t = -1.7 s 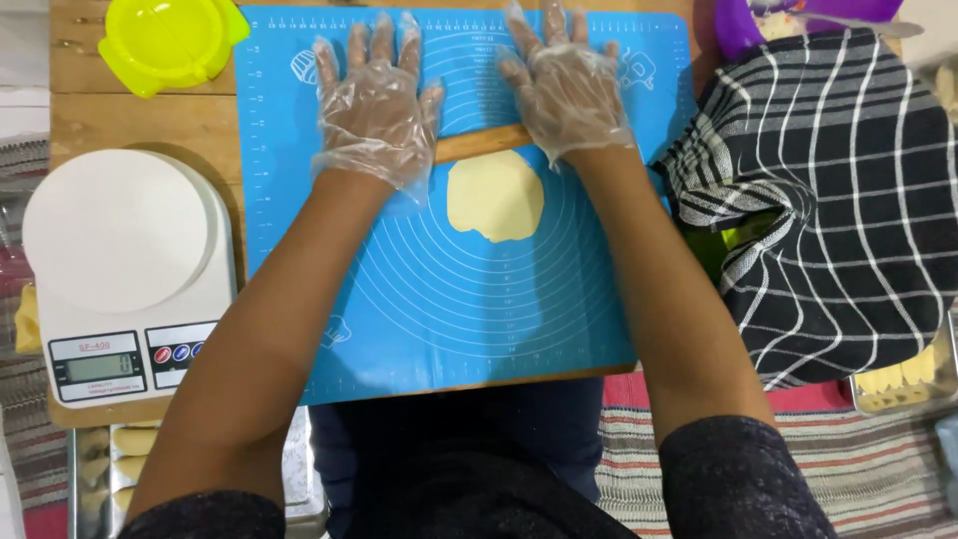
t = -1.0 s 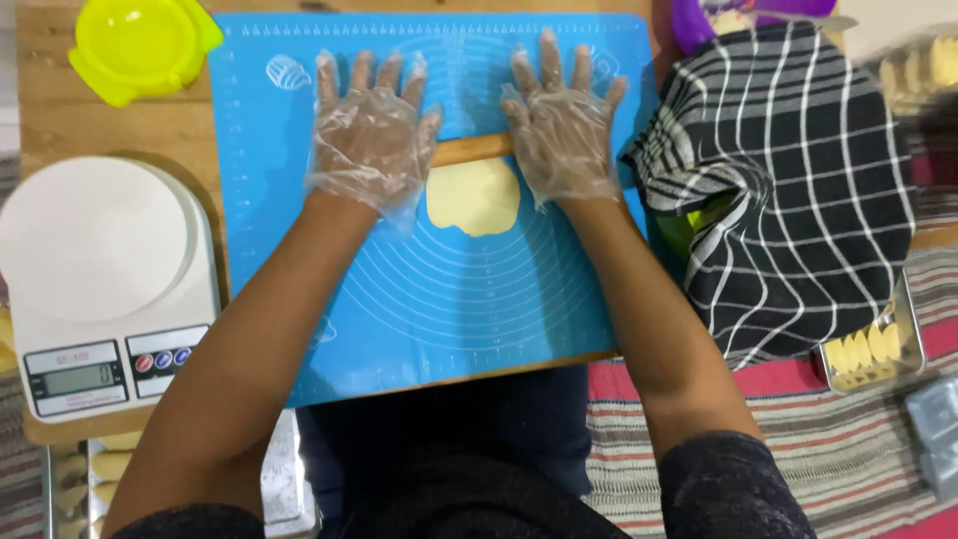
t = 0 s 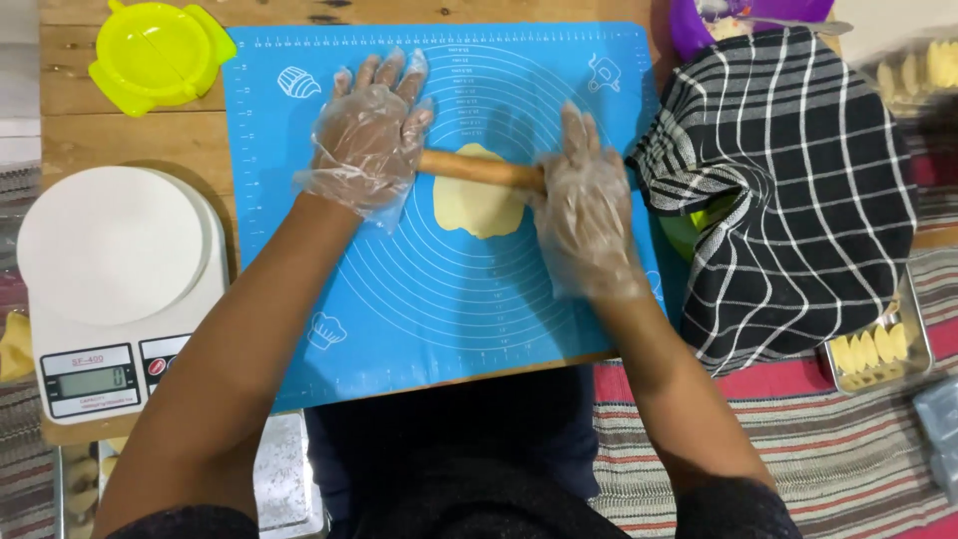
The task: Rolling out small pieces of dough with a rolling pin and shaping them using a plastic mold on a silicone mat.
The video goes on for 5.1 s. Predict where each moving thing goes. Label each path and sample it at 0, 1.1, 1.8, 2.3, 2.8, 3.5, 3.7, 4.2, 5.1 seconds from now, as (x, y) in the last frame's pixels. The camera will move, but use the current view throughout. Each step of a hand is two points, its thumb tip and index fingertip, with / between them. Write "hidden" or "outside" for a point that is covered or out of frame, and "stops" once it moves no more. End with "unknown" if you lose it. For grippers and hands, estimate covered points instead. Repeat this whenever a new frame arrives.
wooden rolling pin: (479, 169) (484, 180) (489, 150) (491, 166) (497, 182) (510, 224) (515, 228) (583, 223) (643, 136)
left hand: (428, 111)/(430, 66) (379, 87)/(420, 36) (450, 78)/(443, 19) (461, 105)/(451, 44) (485, 148)/(467, 88) (464, 255)/(475, 211) (467, 234)/(465, 197) (494, 152)/(483, 123) (485, 163)/(483, 168)
right hand: (523, 186)/(541, 176) (527, 164)/(552, 109) (531, 103)/(543, 53) (535, 129)/(550, 79) (538, 161)/(547, 110) (528, 269)/(557, 204) (545, 263)/(551, 211) (637, 267)/(651, 243) (615, 245)/(627, 217)

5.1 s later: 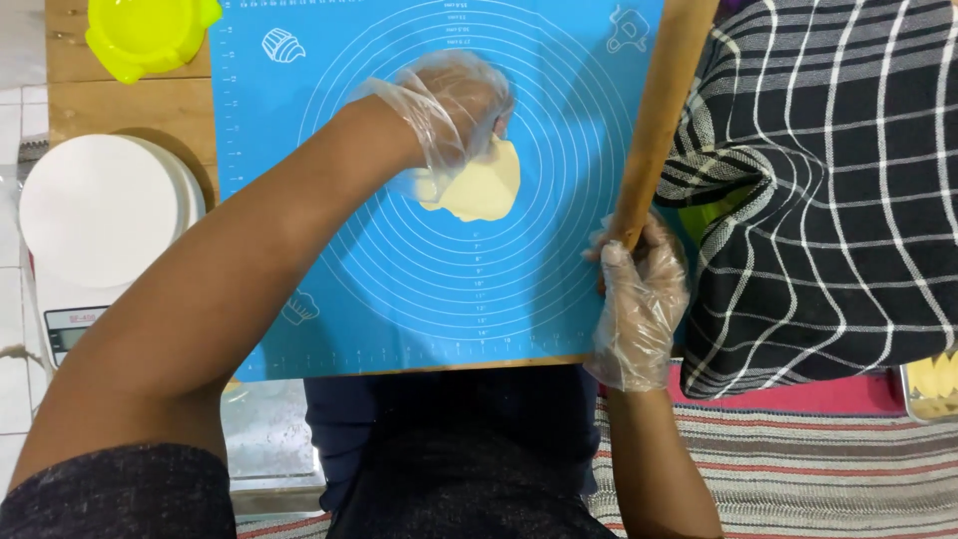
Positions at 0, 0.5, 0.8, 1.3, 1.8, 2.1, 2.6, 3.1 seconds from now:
wooden rolling pin: (660, 112) (650, 115) (651, 115) (643, 103) (612, 91) (567, 104) (573, 114) (548, 110)
flat piece of pale yellow dough: (472, 178) (482, 189) (521, 167) (464, 145) (435, 166) (429, 172) (449, 164) (449, 168)
left hand: (475, 141)/(473, 146) (485, 167)/(491, 167) (502, 138)/(505, 130) (441, 156)/(444, 130) (406, 222)/(402, 207) (396, 212)/(375, 192) (492, 104)/(474, 126) (464, 118)/(465, 121)
right hand: (610, 242)/(630, 209) (612, 248)/(634, 210) (618, 251)/(638, 212) (611, 243)/(633, 206) (584, 235)/(607, 199) (579, 204)/(590, 158) (585, 190)/(617, 141) (464, 141)/(475, 131)

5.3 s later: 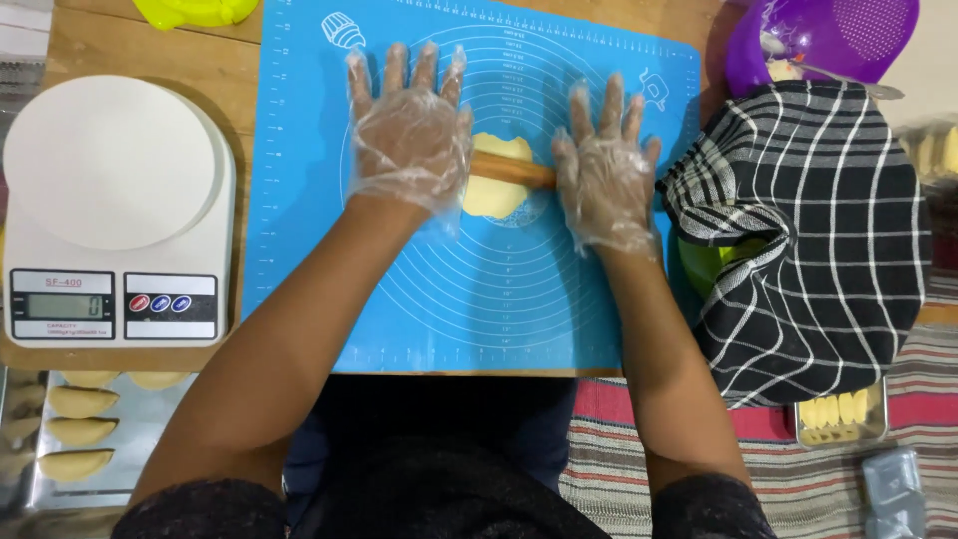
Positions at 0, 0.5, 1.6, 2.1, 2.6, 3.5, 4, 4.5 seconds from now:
wooden rolling pin: (509, 169) (510, 171) (507, 148) (501, 173) (501, 142) (499, 163) (497, 167) (496, 171)
left hand: (464, 111)/(456, 50) (471, 119)/(459, 49) (461, 99)/(451, 38) (362, 113)/(402, 66) (459, 71)/(462, 12) (463, 116)/(458, 56) (463, 126)/(453, 69) (467, 137)/(461, 68)
right hand: (557, 132)/(585, 78) (563, 135)/(584, 81) (555, 94)/(569, 39) (558, 146)/(576, 93) (551, 86)/(573, 33) (552, 120)/(574, 75) (545, 144)/(566, 94) (542, 154)/(574, 102)

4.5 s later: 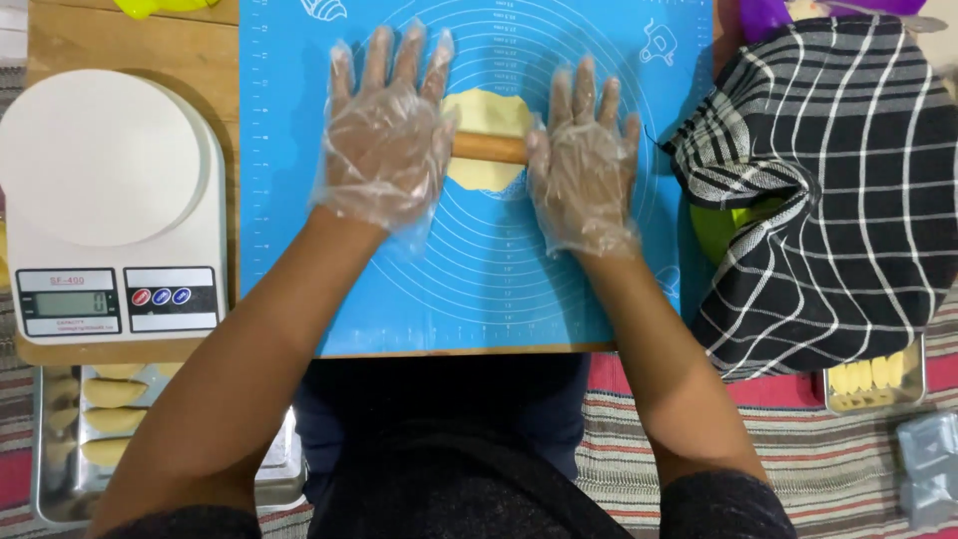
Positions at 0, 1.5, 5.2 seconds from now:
wooden rolling pin: (489, 147) (500, 170) (489, 166)
left hand: (455, 112)/(444, 37) (471, 184)/(476, 109) (324, 183)/(369, 63)
right hand: (536, 125)/(568, 66) (541, 168)/(566, 102) (531, 135)/(541, 76)

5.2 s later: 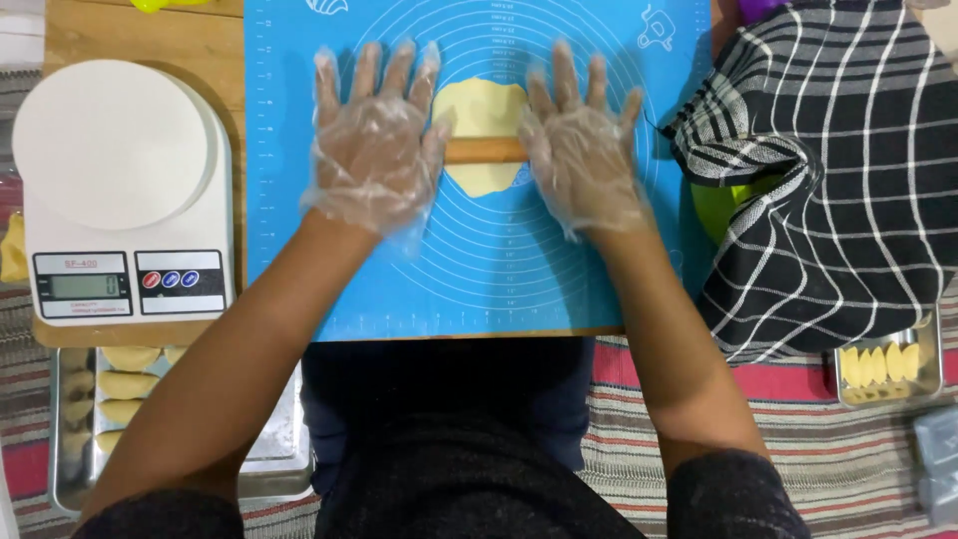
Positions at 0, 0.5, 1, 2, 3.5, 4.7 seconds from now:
wooden rolling pin: (485, 150) (502, 183) (504, 131) (500, 135) (494, 91) (485, 88)
left hand: (320, 165)/(361, 44) (370, 132)/(420, 96) (481, 77)/(461, 10) (465, 74)/outside (457, 27)/outside (439, 33)/outside
right hand: (528, 120)/(538, 61) (542, 178)/(563, 116) (542, 80)/(553, 25) (546, 84)/(581, 32) (530, 26)/outside (524, 51)/outside

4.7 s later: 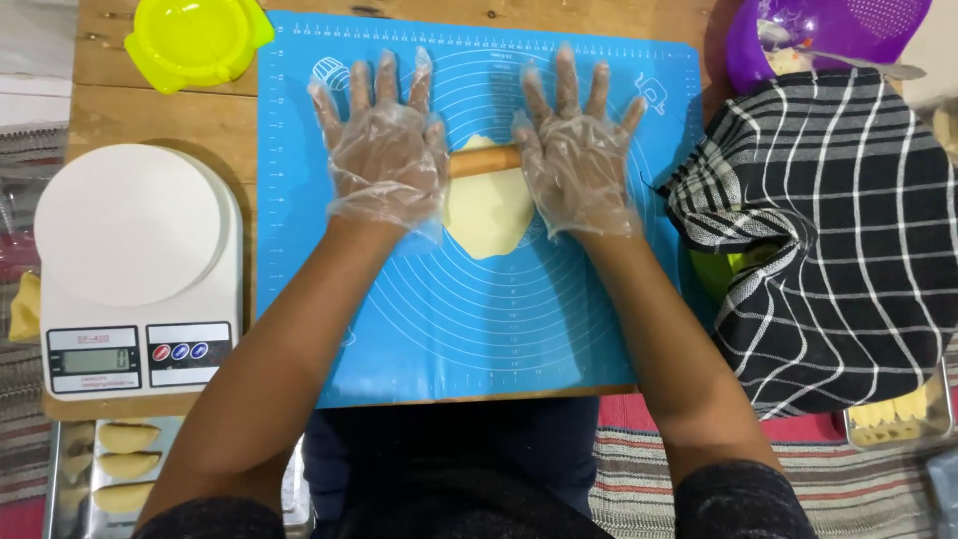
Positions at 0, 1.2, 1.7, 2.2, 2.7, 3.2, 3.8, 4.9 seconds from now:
wooden rolling pin: (485, 159) (470, 124) (583, 77) (596, 92) (629, 123) (629, 123) (629, 123) (606, 105)
flat piece of pale yellow dough: (486, 196) (486, 196) (489, 194) (486, 190) (521, 207) (562, 185) (509, 170) (499, 196)
left hand: (442, 113)/(422, 50) (360, 88)/(372, 124) (451, 168)/(441, 163) (444, 136)/(431, 140) (470, 197)/(486, 178) (547, 158)/(554, 150) (464, 157)/(471, 143) (382, 163)/(365, 136)
right hand: (523, 126)/(536, 64) (532, 134)/(533, 103) (603, 130)/(654, 131) (614, 115)/(655, 118) (583, 232)/(579, 239) (577, 214)/(558, 225) (560, 146)/(551, 156) (589, 186)/(608, 148)

